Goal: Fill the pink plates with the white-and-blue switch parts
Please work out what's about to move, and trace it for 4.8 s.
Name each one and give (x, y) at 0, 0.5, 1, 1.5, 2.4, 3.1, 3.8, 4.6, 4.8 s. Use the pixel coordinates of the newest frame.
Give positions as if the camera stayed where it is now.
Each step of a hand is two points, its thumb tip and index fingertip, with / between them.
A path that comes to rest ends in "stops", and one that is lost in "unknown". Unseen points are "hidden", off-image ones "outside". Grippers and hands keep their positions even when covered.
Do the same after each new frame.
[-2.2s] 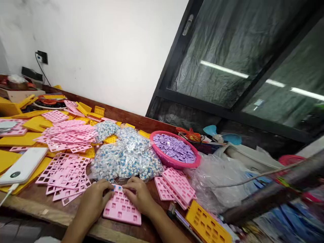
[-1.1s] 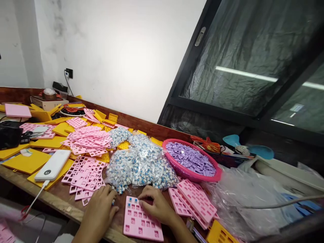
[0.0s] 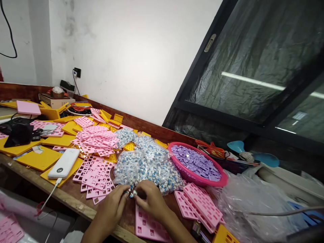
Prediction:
pink plate with square sockets: (151, 222) (152, 218) (148, 216) (148, 214) (148, 215) (147, 214) (146, 214) stops
left hand: (126, 194)/(132, 188) (139, 207)/(143, 209) (139, 203)/(141, 203) (135, 203)/(140, 203) (137, 202)/(139, 204) (123, 196)/(124, 193) (130, 200)/(132, 201) (134, 211)/(136, 213) (134, 208)/(136, 212)
right hand: (138, 196)/(137, 194) (156, 201)/(155, 197) (151, 201)/(145, 195) (148, 200)/(144, 195) (149, 201)/(145, 194) (149, 199)/(147, 197) (151, 201)/(149, 202) (130, 191)/(127, 190) (133, 191)/(130, 191)

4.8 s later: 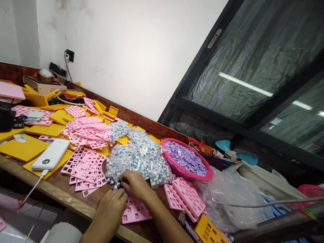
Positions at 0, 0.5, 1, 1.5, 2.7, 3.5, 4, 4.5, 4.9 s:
pink plate with square sockets: (135, 208) (138, 207) stops
left hand: (125, 200)/(127, 204) (124, 203)/(126, 209) (115, 189)/(118, 187) (120, 188)/(122, 185) (136, 203)/(137, 204) (112, 185)/(118, 183) (120, 189)/(126, 187) (131, 199)/(134, 197) (137, 203)/(138, 205)
right hand: (125, 184)/(122, 184) (139, 187)/(136, 181) (143, 193)/(144, 189) (142, 195)/(140, 192) (144, 193)/(141, 192) (122, 188)/(122, 186) (141, 176)/(137, 179) (150, 192)/(149, 189) (150, 194)/(148, 195)

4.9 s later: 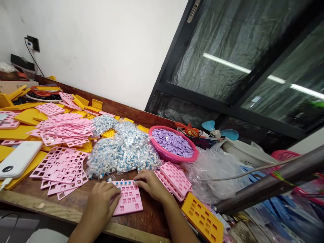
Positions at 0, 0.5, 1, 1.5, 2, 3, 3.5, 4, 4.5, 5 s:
left hand: (120, 194)/(121, 195) (114, 194)/(118, 198) (115, 194)/(117, 195) (87, 180)/(96, 172) (88, 179)/(95, 170) (106, 200)/(111, 200) (111, 200)/(115, 204) (112, 199)/(116, 206) (96, 171)/(98, 159) (85, 172)/(97, 162)
right hand: (135, 182)/(132, 183) (132, 183)/(130, 183) (131, 180)/(128, 179) (123, 179)/(122, 180) (108, 180)/(108, 180) (125, 184)/(123, 182) (123, 191)/(121, 192) (123, 190)/(123, 191) (123, 184)/(123, 185) (112, 171)/(111, 168)

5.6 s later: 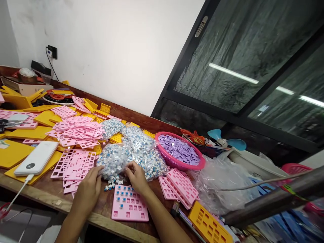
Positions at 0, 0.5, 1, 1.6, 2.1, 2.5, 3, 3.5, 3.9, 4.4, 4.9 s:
pink plate with square sockets: (130, 203) (130, 203) (130, 203) (130, 203) (132, 207) (132, 208) (134, 208) (134, 206) (134, 205) (132, 204) (135, 208)
left hand: (100, 175)/(104, 168) (107, 191)/(109, 190) (110, 190)/(115, 188) (116, 197)/(119, 195) (119, 208)/(119, 214) (115, 214)/(118, 220) (119, 211)/(120, 216) (118, 226)/(123, 214) (110, 193)/(114, 189) (108, 194)/(110, 191) (101, 185)/(104, 178)
right hand: (125, 168)/(126, 169) (127, 179)/(128, 182) (128, 184)/(127, 187) (123, 186)/(125, 184) (128, 189)/(126, 184) (132, 185)/(131, 184) (141, 203)/(137, 200) (143, 201)/(138, 201) (141, 197)/(136, 196) (141, 205)/(136, 198) (107, 190)/(109, 187)

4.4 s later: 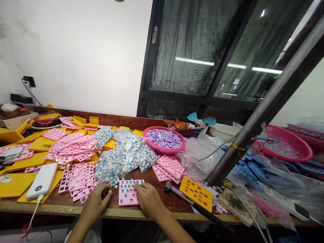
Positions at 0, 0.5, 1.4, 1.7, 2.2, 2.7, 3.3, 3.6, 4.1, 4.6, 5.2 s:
pink plate with square sockets: (132, 192) (135, 194) (132, 196) (136, 197) (135, 196) (133, 195) (136, 196) stops
left hand: (110, 190)/(112, 188) (102, 184)/(104, 179) (127, 194)/(129, 191) (134, 193)/(136, 193) (132, 191)/(135, 195) (133, 202)/(136, 194) (107, 189)/(115, 180) (109, 187)/(112, 185) (114, 187)/(116, 186) (134, 198)/(137, 198) (136, 202)/(138, 205)
right hand: (139, 191)/(134, 187) (109, 188)/(111, 185) (137, 194)/(136, 193) (138, 197)/(136, 196) (139, 196)/(136, 196) (138, 195)/(133, 195) (115, 197)/(113, 193) (112, 192)/(112, 192) (145, 189)/(141, 189) (143, 194)/(140, 196) (143, 195)/(140, 195)

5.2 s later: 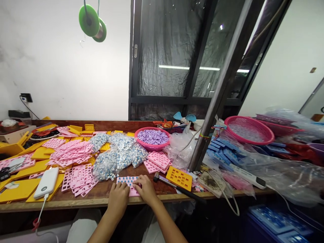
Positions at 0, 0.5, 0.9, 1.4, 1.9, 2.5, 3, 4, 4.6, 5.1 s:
left hand: (129, 190)/(131, 192) (107, 177)/(109, 174) (108, 181)/(111, 180) (108, 179)/(111, 177) (125, 189)/(124, 189) (126, 191)/(129, 193) (126, 189)/(127, 192) (104, 179)/(107, 179) (108, 184)/(110, 185) (118, 184)/(118, 185)
right hand: (134, 185)/(132, 185) (134, 184)/(134, 183) (128, 182)/(127, 182) (112, 180)/(113, 179) (136, 179)/(137, 178) (136, 181)/(135, 181) (134, 179)/(133, 179) (128, 177)/(128, 177) (115, 175)/(113, 175) (139, 177)/(135, 176)

